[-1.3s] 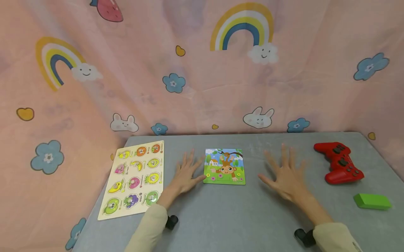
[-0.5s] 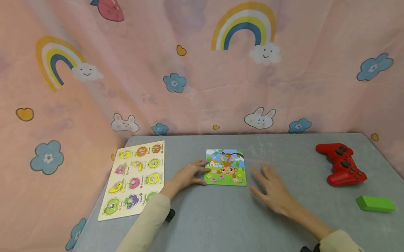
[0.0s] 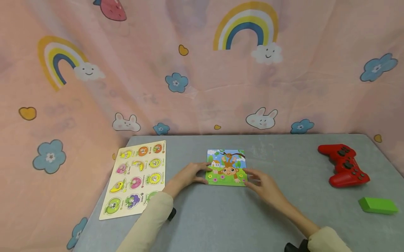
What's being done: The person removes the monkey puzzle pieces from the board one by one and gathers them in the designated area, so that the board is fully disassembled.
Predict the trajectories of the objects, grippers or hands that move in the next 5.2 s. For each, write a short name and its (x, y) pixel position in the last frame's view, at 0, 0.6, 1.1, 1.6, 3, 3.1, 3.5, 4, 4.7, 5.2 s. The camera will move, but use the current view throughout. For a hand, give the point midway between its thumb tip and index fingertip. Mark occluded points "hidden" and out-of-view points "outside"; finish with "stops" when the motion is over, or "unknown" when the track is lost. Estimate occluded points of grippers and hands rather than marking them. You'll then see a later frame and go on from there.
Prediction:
right hand: (249, 175) (244, 172) (237, 165) (231, 159) (222, 157) (222, 157) (219, 157) (218, 157) (219, 156) (221, 155)

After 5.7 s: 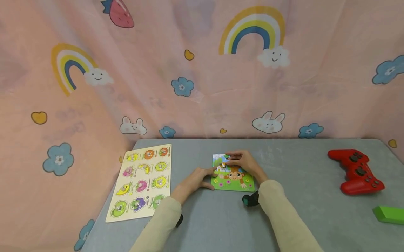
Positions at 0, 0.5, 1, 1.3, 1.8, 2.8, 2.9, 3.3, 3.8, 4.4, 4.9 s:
puzzle piece with sky and leaves: (223, 160) (228, 160) (237, 161) (242, 161) (251, 162) (263, 161) stops
right hand: (232, 157) (238, 159) (246, 160) (251, 160) (259, 160) (270, 160) (270, 160) (269, 159) (269, 160) (278, 157) (278, 157)

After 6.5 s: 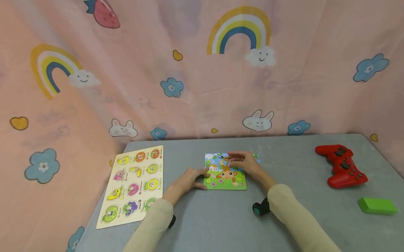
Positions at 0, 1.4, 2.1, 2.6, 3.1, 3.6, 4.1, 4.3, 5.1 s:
puzzle piece with monkey legs: (224, 160) (225, 159) (225, 159) (226, 159) (230, 159) (235, 160) (246, 159) (248, 159) (264, 159)
right hand: (234, 158) (229, 161) (228, 159) (231, 157) (235, 157) (241, 157) (250, 157) (253, 156) (269, 156)

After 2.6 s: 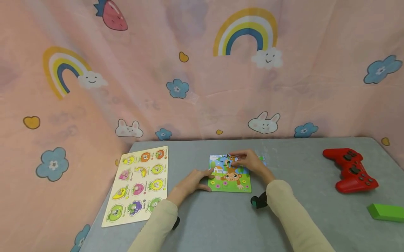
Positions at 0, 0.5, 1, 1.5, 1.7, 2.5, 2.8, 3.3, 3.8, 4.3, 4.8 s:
puzzle piece with monkey legs: (231, 161) (235, 161) (240, 162) (251, 161) (254, 161) (270, 161) (276, 161) stops
right hand: (236, 158) (240, 159) (246, 159) (256, 159) (258, 159) (275, 158) (280, 159) (283, 159) (283, 159) (283, 159) (288, 155)

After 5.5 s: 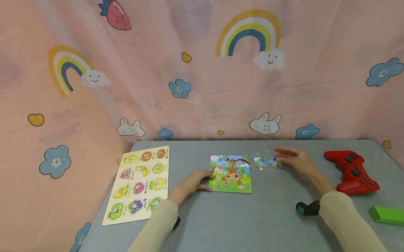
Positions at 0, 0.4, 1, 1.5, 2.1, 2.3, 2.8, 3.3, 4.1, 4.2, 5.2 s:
right hand: (280, 154) (269, 156) (251, 161) (246, 164) (246, 164) (245, 164) (244, 164) (244, 164) (245, 161) (246, 161) (256, 159)

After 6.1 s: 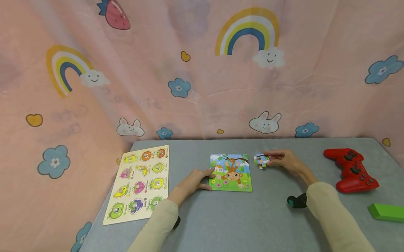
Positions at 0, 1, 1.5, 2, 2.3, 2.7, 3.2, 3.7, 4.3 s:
puzzle piece with tree branch: (263, 160) (280, 161) (289, 160) (293, 160) (295, 161) (295, 161) (295, 161) (293, 162) hidden
right hand: (270, 157) (289, 158) (297, 158) (302, 158) (301, 159) (301, 159) (302, 159) (298, 156) (277, 162)

